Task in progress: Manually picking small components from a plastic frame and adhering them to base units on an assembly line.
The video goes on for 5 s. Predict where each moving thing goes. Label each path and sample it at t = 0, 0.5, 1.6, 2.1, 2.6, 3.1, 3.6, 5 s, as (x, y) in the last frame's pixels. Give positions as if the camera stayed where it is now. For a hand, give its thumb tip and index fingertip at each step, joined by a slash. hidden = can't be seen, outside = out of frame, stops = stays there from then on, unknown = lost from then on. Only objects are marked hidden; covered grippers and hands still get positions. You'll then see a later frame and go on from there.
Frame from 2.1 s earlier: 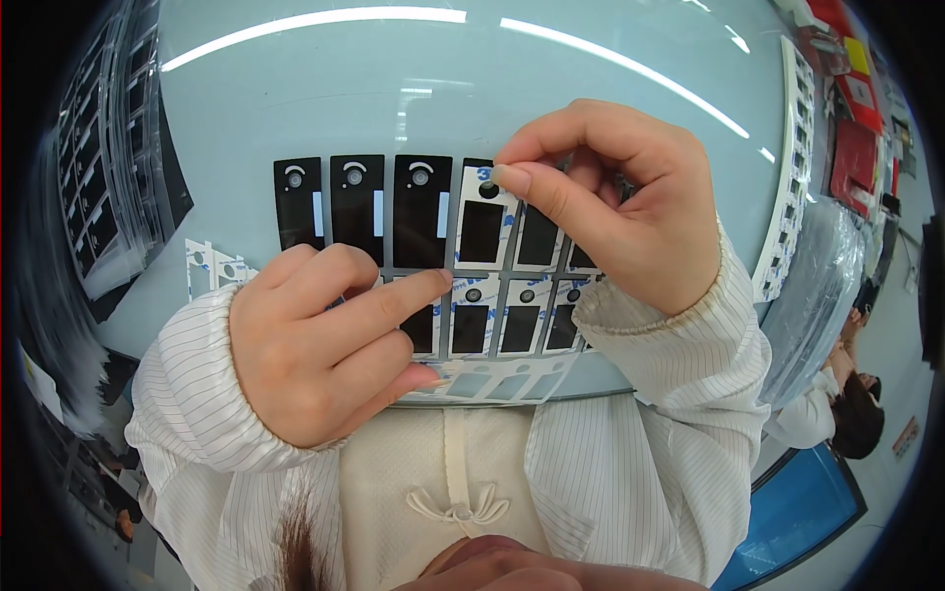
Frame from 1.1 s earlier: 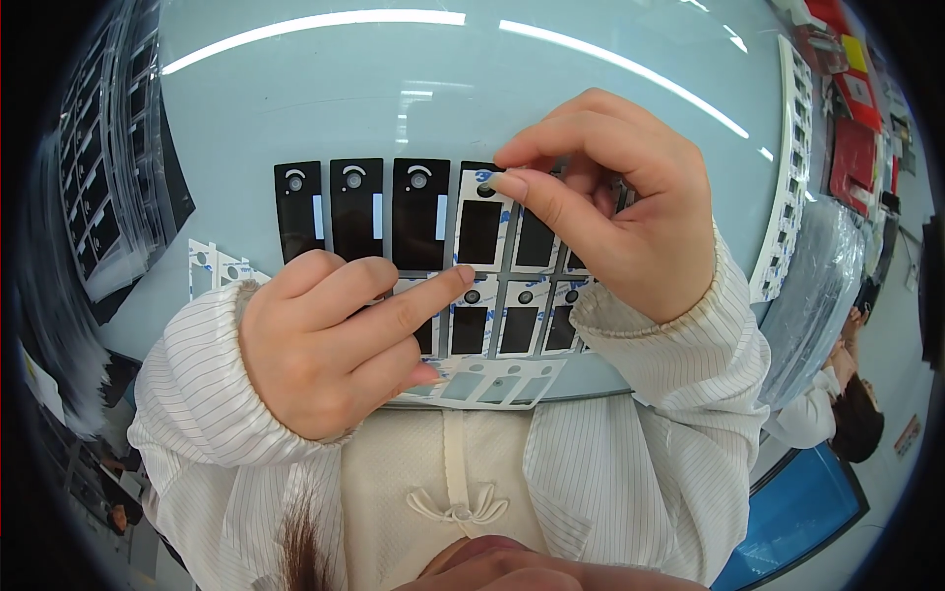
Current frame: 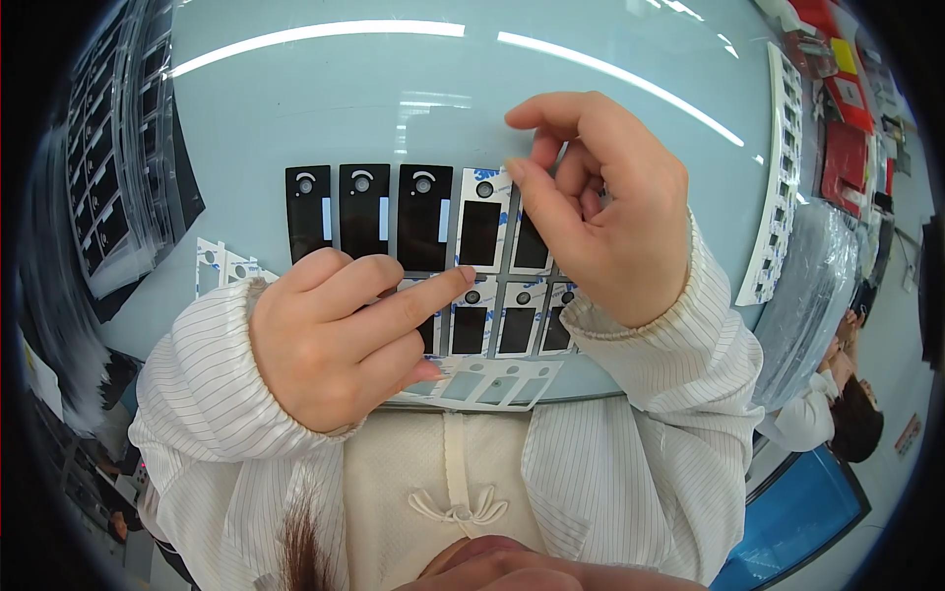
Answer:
white sticker backing strip: (461, 383) (452, 347) (407, 382) (419, 415) (407, 393) (409, 381) stops
white and blue adhesive frame: hidden hidden (445, 356) (442, 453) (442, 220) (437, 226) (435, 225) (427, 225)
left hand: (406, 370)/(381, 337) (405, 349)/(364, 327) (395, 365)/(379, 339) (372, 363)/(350, 352) (353, 379)/(333, 360) (350, 370)/(319, 349) (349, 371)/(318, 348) (358, 366)/(317, 345)
right hand: (530, 163)/(520, 119) (507, 337)/(486, 301) (491, 356)/(481, 336) (495, 433)/(483, 412) (477, 176)/(470, 164) (469, 191)/(462, 176) stops

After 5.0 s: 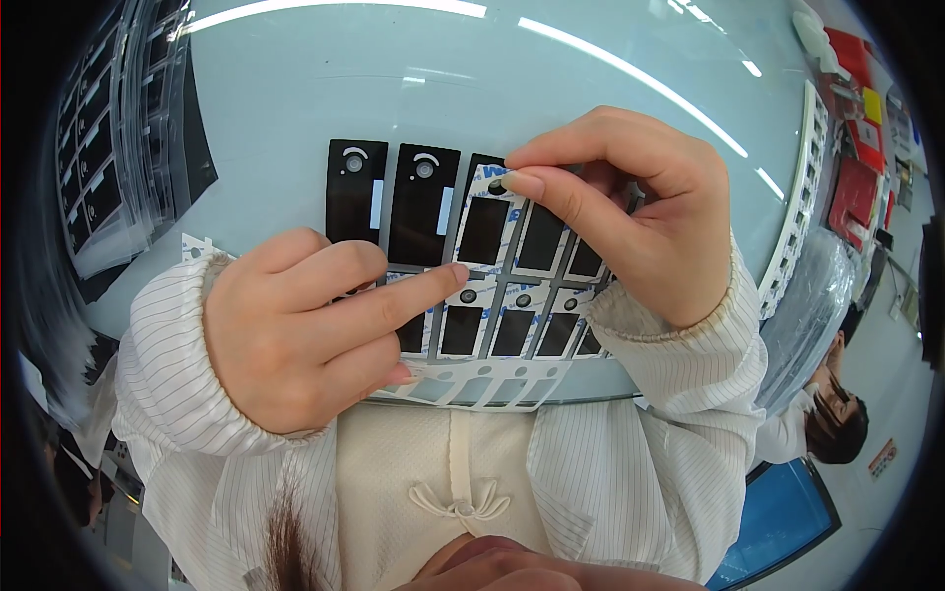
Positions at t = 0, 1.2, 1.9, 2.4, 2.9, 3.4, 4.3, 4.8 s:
white sticker backing strip: (447, 383) (456, 383) (457, 383) (457, 377) (449, 380) (450, 425) (384, 425) (403, 393)
white and blue adhesive frame: hidden hidden hidden hidden hidden (469, 422) (448, 280) (439, 199)
left hand: (388, 365)/(344, 342) (407, 357)/(367, 341) (404, 357)/(365, 344) (404, 353)/(365, 339) (384, 380)/(356, 353) (393, 390)/(386, 360) (345, 353)/(325, 340) (341, 370)/(318, 349)
right hand: (530, 182)/(527, 166) (526, 185)/(526, 163) (521, 173)/(521, 151) (528, 152)/(527, 138) (532, 317)/(516, 280) (498, 400)/(476, 394) (454, 435)/(437, 434) (478, 150)/(476, 133)

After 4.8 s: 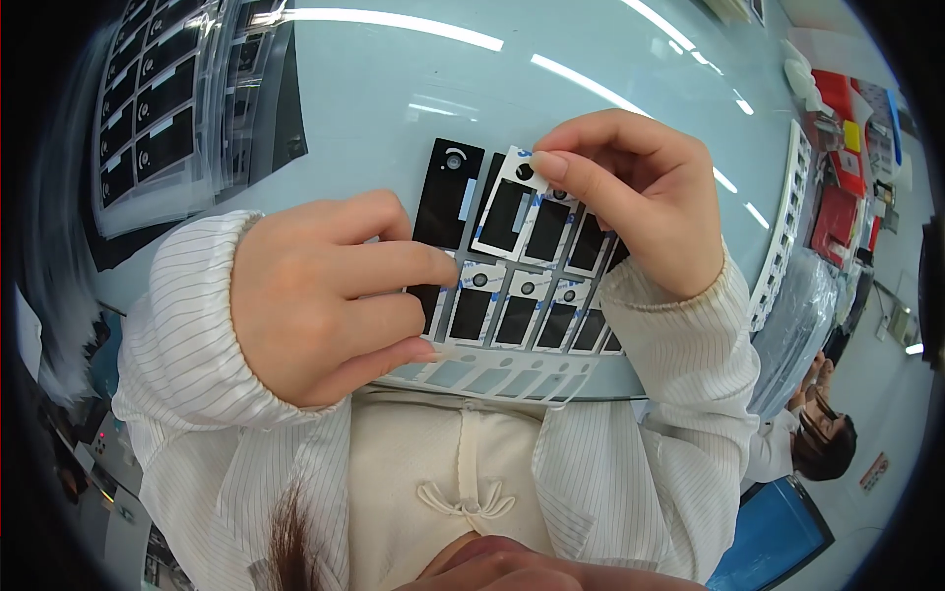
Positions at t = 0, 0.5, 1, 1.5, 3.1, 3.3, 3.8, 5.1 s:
white sticker backing strip: (465, 374) (473, 363) (471, 364) (472, 363) (469, 370) (469, 370) (470, 370) (460, 422)
left hand: (402, 354)/(387, 329) (394, 341)/(376, 319) (392, 341)/(376, 320) (387, 337)/(377, 315) (413, 345)/(380, 323) unknown
right hand: (546, 169)/(542, 155) (541, 188)/(536, 173) (538, 184)/(535, 172) (537, 182)/(536, 169) (531, 176)/(532, 164) (530, 172)/(532, 162) (531, 172)/(537, 161) (468, 380)/(446, 374)

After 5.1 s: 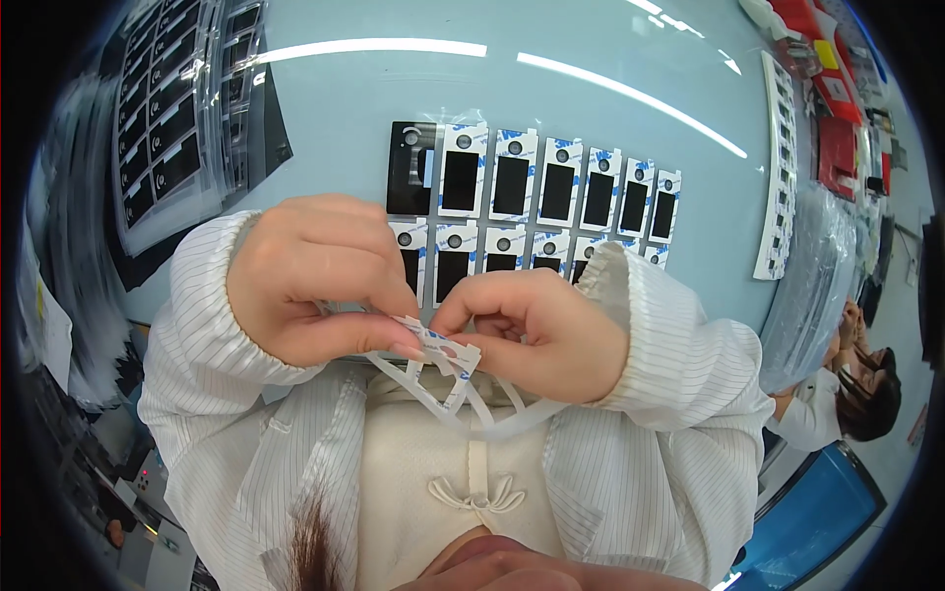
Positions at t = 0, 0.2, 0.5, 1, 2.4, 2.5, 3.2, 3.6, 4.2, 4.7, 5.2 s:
white sticker backing strip: (450, 384) (446, 369) (433, 366) (419, 359) (419, 321) (418, 319) (417, 321) (418, 320) (419, 318) (418, 331) (424, 327)
white and blue adhesive frame: (443, 377) (436, 358) (437, 356) (426, 351) (417, 179) (418, 179) (413, 180) (413, 179) (412, 178) stops
left hand: (406, 351)/(399, 319) (403, 343)/(390, 313) (406, 334)/(389, 306) (403, 312)/(385, 294) (358, 313)/(322, 284) (357, 314)/(321, 285) (356, 315)/(319, 283) (354, 315)/(321, 282) (352, 314)/(322, 279) (351, 319)/(324, 288) (350, 316)/(320, 288)
right hand: (460, 345)/(439, 341) (484, 314)/(464, 285) (482, 335)/(467, 304) (480, 336)/(467, 317) (444, 139)/(443, 129) stops

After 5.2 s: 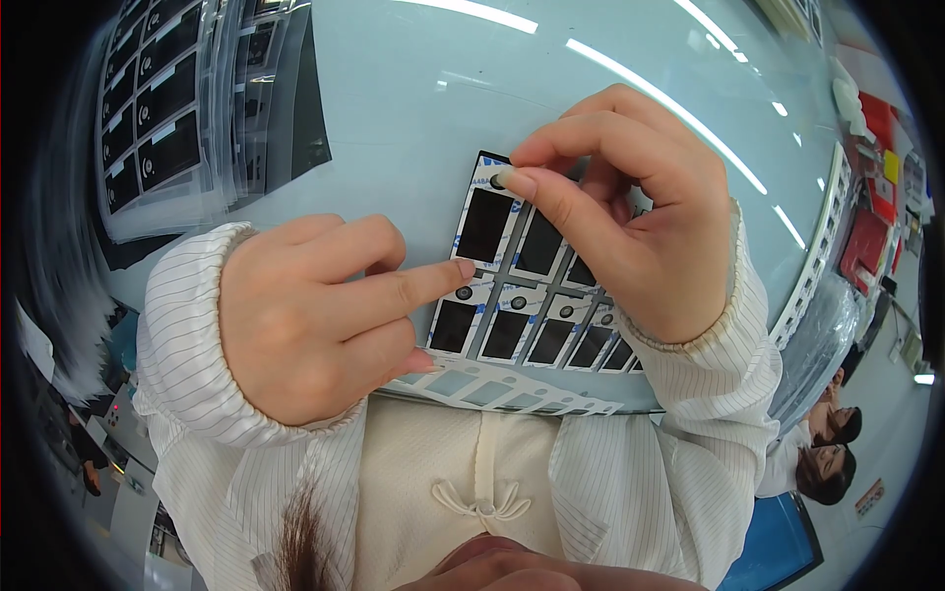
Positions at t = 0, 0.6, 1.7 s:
white sticker backing strip: (472, 387) (473, 389) (519, 402)
left hand: (385, 356)/(356, 331) (392, 360)/(355, 335) (452, 388)/(440, 355)
right hand: (535, 178)/(537, 167) (533, 160)/(530, 138) (574, 402)/(567, 374)

